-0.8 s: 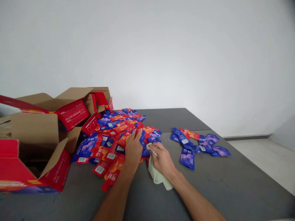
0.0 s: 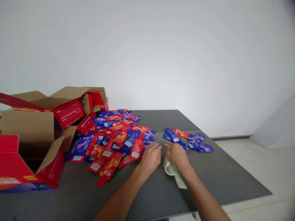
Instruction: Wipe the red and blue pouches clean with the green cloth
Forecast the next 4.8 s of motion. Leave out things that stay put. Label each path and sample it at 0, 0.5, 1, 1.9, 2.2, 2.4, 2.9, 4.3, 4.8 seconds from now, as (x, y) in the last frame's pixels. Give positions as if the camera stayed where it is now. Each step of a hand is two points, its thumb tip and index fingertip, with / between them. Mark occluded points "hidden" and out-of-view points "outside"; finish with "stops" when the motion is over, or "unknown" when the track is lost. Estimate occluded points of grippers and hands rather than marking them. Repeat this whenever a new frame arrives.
pale green cloth: (173, 171) (174, 175) (165, 167) (150, 159) (150, 154) (149, 158) (153, 158) (154, 165) (168, 157)
blue pouch: (174, 152) (166, 148) (156, 144) (142, 140) (143, 140) (143, 139) (144, 138) (145, 139) (149, 139)
left hand: (159, 151)/(163, 147) (161, 156)/(164, 154) (156, 151)/(158, 143) (146, 148)/(147, 133) (147, 148)/(148, 133) (145, 148)/(147, 133) (143, 139)/(142, 133) (145, 139)/(146, 131) (145, 141)/(148, 136)
right hand: (168, 147)/(168, 149) (166, 154)/(164, 154) (160, 146)/(156, 146) (148, 142)/(142, 138) (151, 138)/(146, 133) (149, 142)/(142, 137) (153, 140)/(149, 137) (149, 147)/(142, 144) (167, 139)/(168, 135)

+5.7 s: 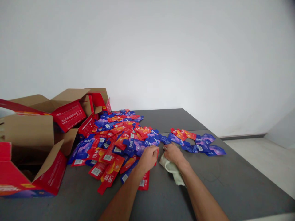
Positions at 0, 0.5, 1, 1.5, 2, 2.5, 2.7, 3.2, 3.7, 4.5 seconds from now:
pale green cloth: (171, 168) (164, 161) (162, 164) (158, 167) (160, 170) (159, 169) (159, 172) (157, 168) (160, 164) (170, 174)
blue pouch: (162, 139) (153, 136) (148, 143) (150, 143) (148, 142) (150, 141) (147, 143) (148, 145) (150, 150) (152, 142)
left hand: (158, 151)/(163, 151) (152, 142)/(153, 138) (150, 144)/(148, 135) (152, 149)/(153, 136) (150, 147)/(149, 136) (152, 151)/(154, 140) (148, 145)/(148, 138) (147, 141)/(146, 138) (151, 141)/(155, 139) (148, 143)/(150, 136)
right hand: (167, 151)/(165, 150) (162, 140)/(158, 136) (157, 142)/(155, 140) (154, 147)/(149, 144) (154, 147)/(151, 146) (156, 148)/(149, 145) (152, 150)/(146, 149) (153, 145)/(152, 145) (158, 143)/(154, 140) (164, 150)/(158, 148)

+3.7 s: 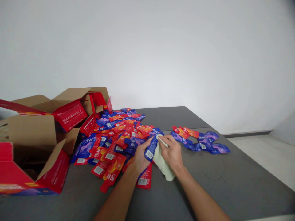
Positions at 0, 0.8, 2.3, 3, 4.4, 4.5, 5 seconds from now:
pale green cloth: (162, 163) (172, 173) (169, 170) (157, 171) (157, 174) (159, 173) (173, 163)
blue pouch: (151, 149) (154, 140) hidden hidden hidden hidden hidden
blue pouch: (179, 138) (179, 138) (161, 138) (151, 137) (150, 141) (150, 139) (156, 138)
left hand: (152, 140)/(156, 137) (149, 142)/(151, 134) (161, 148)/(160, 135) (150, 148)/(149, 132) (147, 139)/(150, 137) (147, 138)/(150, 134) (150, 138)/(151, 130)
right hand: (160, 141)/(156, 139) (166, 149)/(160, 146) (165, 147)/(158, 142) (154, 151)/(143, 146) (152, 151)/(143, 147) (153, 150)/(144, 147) (170, 142)/(164, 139)

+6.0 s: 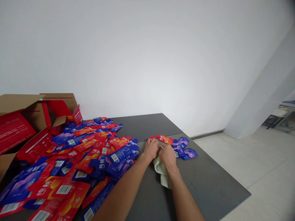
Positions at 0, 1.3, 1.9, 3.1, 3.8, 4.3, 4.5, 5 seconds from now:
pale green cloth: (161, 169) (135, 183) (132, 185) (140, 189) (135, 185) (134, 191) (139, 182) (134, 185)
red pouch: (153, 139) (124, 156) (115, 159) (124, 162) (125, 165) (123, 163) (126, 167) (122, 157)
left hand: (159, 147)/(159, 146) (129, 159)/(127, 150) (121, 157)/(120, 153) (127, 166)/(127, 154) (125, 175)/(132, 154) (125, 172)/(129, 153) (126, 175)/(134, 158) (121, 163)/(117, 147)
right hand: (162, 149)/(160, 150) (135, 153)/(132, 149) (131, 157)/(127, 154) (131, 157)/(131, 163) (132, 158)/(128, 156) (129, 163)/(124, 163) (135, 155)/(131, 154) (131, 156)/(130, 155)

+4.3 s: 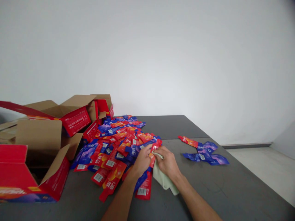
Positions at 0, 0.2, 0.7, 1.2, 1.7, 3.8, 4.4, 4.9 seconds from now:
pale green cloth: (163, 177) (167, 171) (163, 172) (158, 182) (163, 174) (200, 183) (172, 170) (165, 169)
red pouch: (153, 152) (156, 156) (151, 148) (150, 146) (153, 156) (140, 151) hidden hidden
blue pouch: (192, 157) (192, 157) (192, 157) (192, 157) (192, 157) (189, 157) (158, 147) (154, 147)
left hand: (155, 160)/(158, 146) (156, 163)/(162, 150) (151, 153)/(146, 139) (150, 144)/(155, 145) (155, 147)/(159, 149) unknown
right hand: (158, 154)/(153, 153) (163, 149)/(159, 146) (160, 148)/(159, 147) (151, 156)/(148, 155) (160, 150)/(155, 147) (193, 157)/(190, 152) (161, 147)/(160, 149) (158, 147)/(158, 149)

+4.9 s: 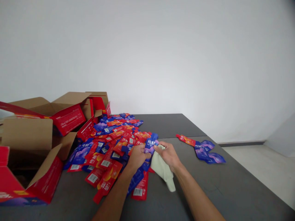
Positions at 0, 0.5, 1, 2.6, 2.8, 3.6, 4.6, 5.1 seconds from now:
pale green cloth: (162, 169) (163, 172) (151, 180) (155, 172) (154, 176) (155, 183) (193, 182) (197, 176)
blue pouch: (150, 147) (149, 148) (147, 147) (147, 152) (148, 148) (146, 143) (148, 158) (148, 158)
left hand: (152, 155)/(151, 153) (151, 152)/(151, 149) (146, 157)/(148, 144) (146, 147)/(149, 145) (147, 148)/(150, 144) (145, 144)/(146, 138) (181, 152)/(182, 145) (193, 150)/(192, 142)
right hand: (155, 146)/(155, 148) (154, 148)/(156, 148) (148, 157)/(144, 156) (153, 152)/(151, 149) (151, 154)/(148, 152) (151, 159)/(142, 157) (189, 155)/(186, 156) (195, 151)/(193, 154)

